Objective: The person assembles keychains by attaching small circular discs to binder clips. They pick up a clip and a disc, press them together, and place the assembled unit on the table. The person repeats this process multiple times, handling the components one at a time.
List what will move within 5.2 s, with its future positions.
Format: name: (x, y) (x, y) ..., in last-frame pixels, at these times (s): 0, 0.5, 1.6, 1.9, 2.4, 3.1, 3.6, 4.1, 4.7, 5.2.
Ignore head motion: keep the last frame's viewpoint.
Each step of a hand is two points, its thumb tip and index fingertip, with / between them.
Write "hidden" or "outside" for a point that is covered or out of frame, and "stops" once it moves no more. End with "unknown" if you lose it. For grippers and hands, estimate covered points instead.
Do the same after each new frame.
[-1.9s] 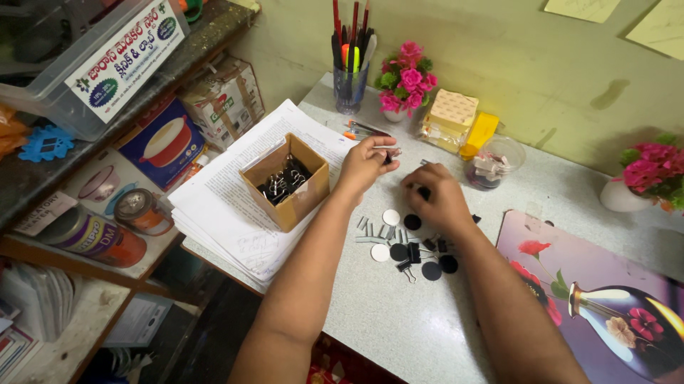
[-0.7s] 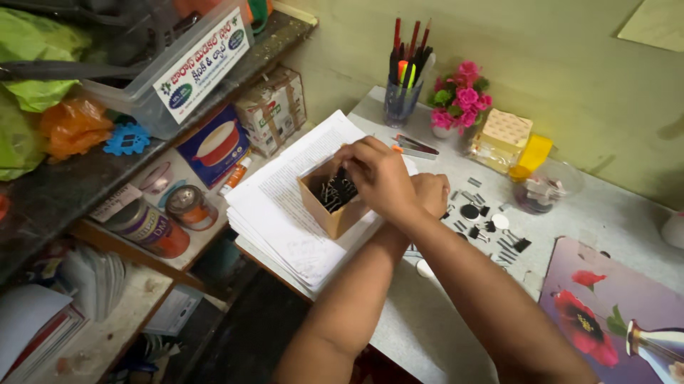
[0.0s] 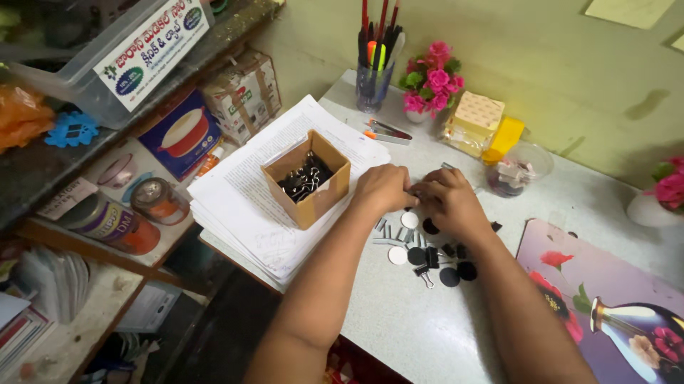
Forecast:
small black binder clip: hidden hidden (418, 161) (423, 161) (433, 162) (447, 162) (451, 168) (448, 160) hidden hidden
left hand: (414, 205)/(403, 189) (398, 192)/(405, 188) (415, 157)/(422, 152) (407, 146)/(416, 145) (396, 145)/(411, 136) (439, 167)/(437, 160) (436, 161)/(440, 154) (427, 156)/(424, 151) (418, 167)/(410, 176) (410, 238)/(414, 211)
right hand: (428, 206)/(416, 189) (427, 208)/(413, 188) (447, 174)/(445, 161) (405, 161)/(404, 143) (373, 153)/(362, 134) (450, 172)/(453, 163) (462, 172)/(455, 170) (451, 161)/(453, 155) (410, 151)/(409, 135) (431, 251)/(425, 231)

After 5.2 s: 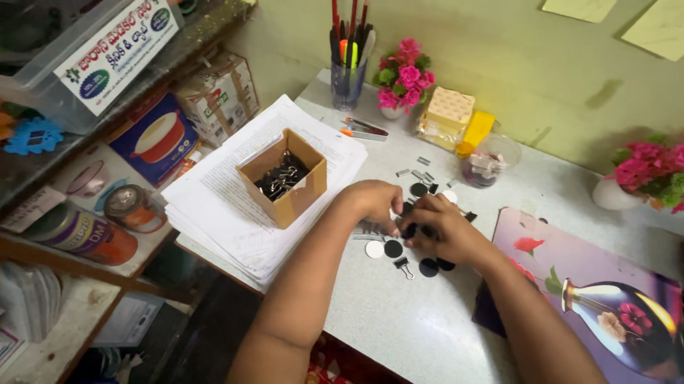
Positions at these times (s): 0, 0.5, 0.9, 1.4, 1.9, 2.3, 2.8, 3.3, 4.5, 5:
large black binder clip: (409, 230) (416, 220) (419, 208) (428, 187) (430, 183) (438, 183) (444, 176) (446, 176) (452, 184) (457, 185)
left hand: (391, 236)/(394, 210) (408, 240)/(419, 214) (413, 227)/(422, 204) (423, 201)/(426, 177) (428, 199)/(429, 175) (430, 185)/(435, 172) (441, 197)/(440, 188) (443, 198)/(438, 179) (436, 180)/(445, 168) (441, 183)/(444, 160)
right hand: (410, 247)/(404, 229) (466, 213)/(454, 202) (458, 206)/(449, 195) (446, 201)/(442, 193) (448, 201)/(444, 189) (454, 201)/(453, 187) (444, 203)/(459, 188) (438, 205)/(455, 191) (476, 190)/(480, 168) (468, 188)/(459, 178)

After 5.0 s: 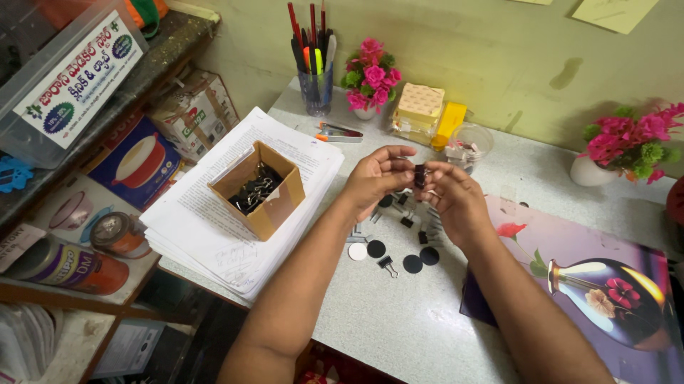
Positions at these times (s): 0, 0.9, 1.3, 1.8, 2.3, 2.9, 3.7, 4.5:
large black binder clip: (420, 176) (414, 183) (413, 179) (418, 156) (251, 175) hidden hidden hidden
small black binder clip: hidden hidden hidden (417, 197) (417, 197) (417, 197) (410, 183) (415, 174)
left hand: (411, 175)/(412, 152) (413, 163)/(425, 148) (416, 191)/(418, 176) (401, 160)/(398, 143) (392, 174)/(392, 165) (399, 197)/(404, 188) (400, 190)/(401, 177) (411, 181)/(408, 170)
right hand: (438, 178)/(428, 168) (433, 180)/(433, 176) (433, 180)/(432, 177) (437, 167)/(442, 160) (259, 174)/(258, 165) (433, 201)/(430, 189) (426, 195)/(428, 182) (426, 176)/(424, 168)

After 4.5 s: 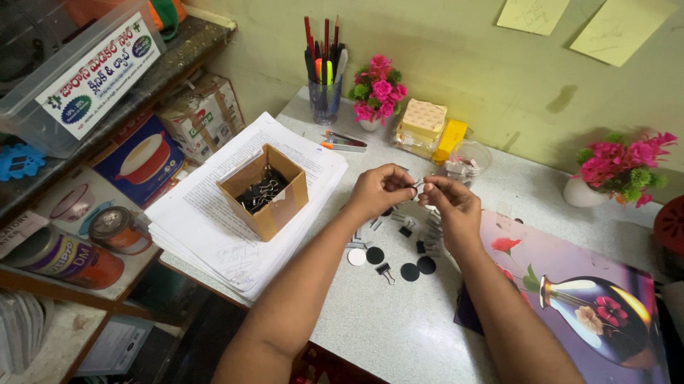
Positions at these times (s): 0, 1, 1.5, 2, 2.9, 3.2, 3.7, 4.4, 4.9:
black binder clip: (444, 223) (444, 223) (444, 223) (444, 223) (444, 223) (444, 223) (444, 223) (456, 215) (462, 212)
small black binder clip: (417, 186) (420, 183) (415, 182) (404, 176) hidden hidden hidden hidden hidden
left hand: (413, 192)/(410, 182) (412, 178)/(414, 176) (410, 185)/(414, 169) (396, 186)/(401, 175) (396, 164)/(391, 144) (383, 165)/(388, 158) (397, 195)/(400, 188) (409, 212)/(421, 201) (407, 210)/(421, 200)
right hand: (428, 188)/(427, 181) (427, 190)/(431, 179) (433, 189)/(426, 184) (409, 185)/(411, 180) (394, 156)/(386, 144) (311, 162)/(305, 148) (425, 171)/(421, 159) (441, 226)/(439, 206) (445, 222)/(442, 207)

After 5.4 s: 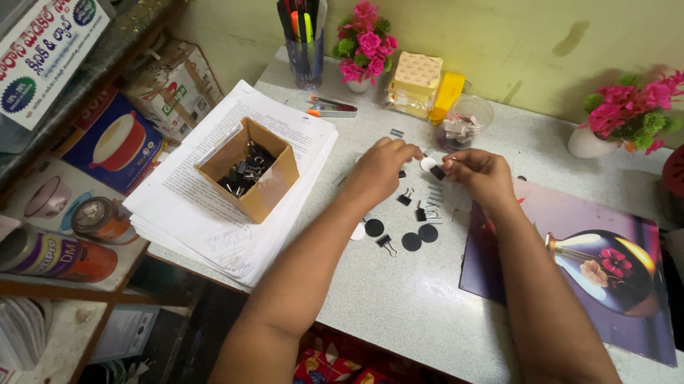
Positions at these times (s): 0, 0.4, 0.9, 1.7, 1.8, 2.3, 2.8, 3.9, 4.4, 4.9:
black binder clip: (437, 172) (428, 167) (430, 148) hidden hidden hidden hidden hidden hidden hidden
small black binder clip: (404, 199) (404, 199) (404, 199) (404, 199) (404, 199) (404, 199) (404, 199) (404, 199) (404, 199) (414, 187)
small black binder clip: (402, 174) hidden hidden hidden hidden (374, 120) hidden hidden hidden hidden
left hand: (395, 163)/(418, 155) (402, 174)/(405, 174) (387, 160)/(397, 150) (367, 117)/(373, 105) (372, 116)/(366, 106) (370, 116)/(362, 114) (369, 118)/(376, 118) (391, 162)/(387, 146) (381, 143)/(385, 137) (391, 154)/(393, 149)
right hand: (450, 164)/(446, 160) (443, 162)/(444, 161) (447, 149)/(450, 145) (323, 118)/(317, 104) (364, 113)/(360, 100) (387, 128)/(388, 116) (344, 124)/(339, 117) (425, 167)/(422, 153) (418, 173)/(409, 164) (407, 191)/(402, 182)

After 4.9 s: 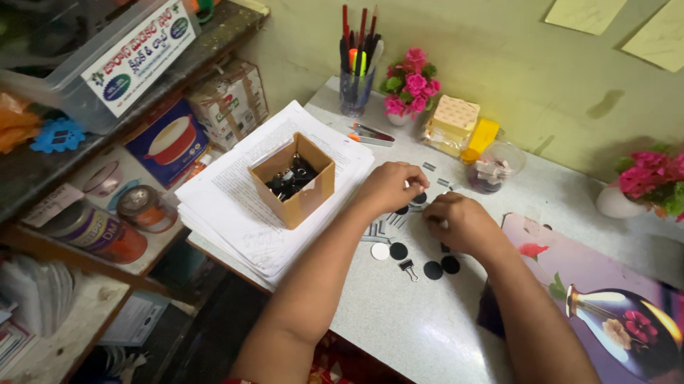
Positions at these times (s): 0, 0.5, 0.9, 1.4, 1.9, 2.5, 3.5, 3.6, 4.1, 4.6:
black binder clip: (406, 266) (406, 266) (406, 266) (406, 266) (406, 266) (406, 266) (406, 266) (406, 266) (406, 266) (428, 242)
small black binder clip: (439, 223) (423, 165) hidden hidden hidden hidden hidden hidden hidden hidden
small black binder clip: (445, 247) (445, 247) (445, 247) (445, 247) (443, 240) hidden (422, 207) hidden hidden hidden
left hand: (421, 189)/(423, 185) (411, 162)/(414, 156) (298, 156)/(300, 148) (441, 200)/(444, 196) (431, 202)/(436, 197) (429, 207)/(435, 201) (421, 199)/(421, 192) (377, 185)/(375, 178) (333, 169)/(334, 161) (435, 185)/(438, 180)
right hand: (432, 226)/(428, 217) (438, 179)/(443, 158) (466, 207)/(455, 194) (455, 255)/(439, 242) (452, 248)/(439, 238) (448, 236)/(446, 228) (436, 215)/(436, 214) (420, 226)/(420, 221) (420, 267)/(416, 257) (425, 255)/(420, 245)

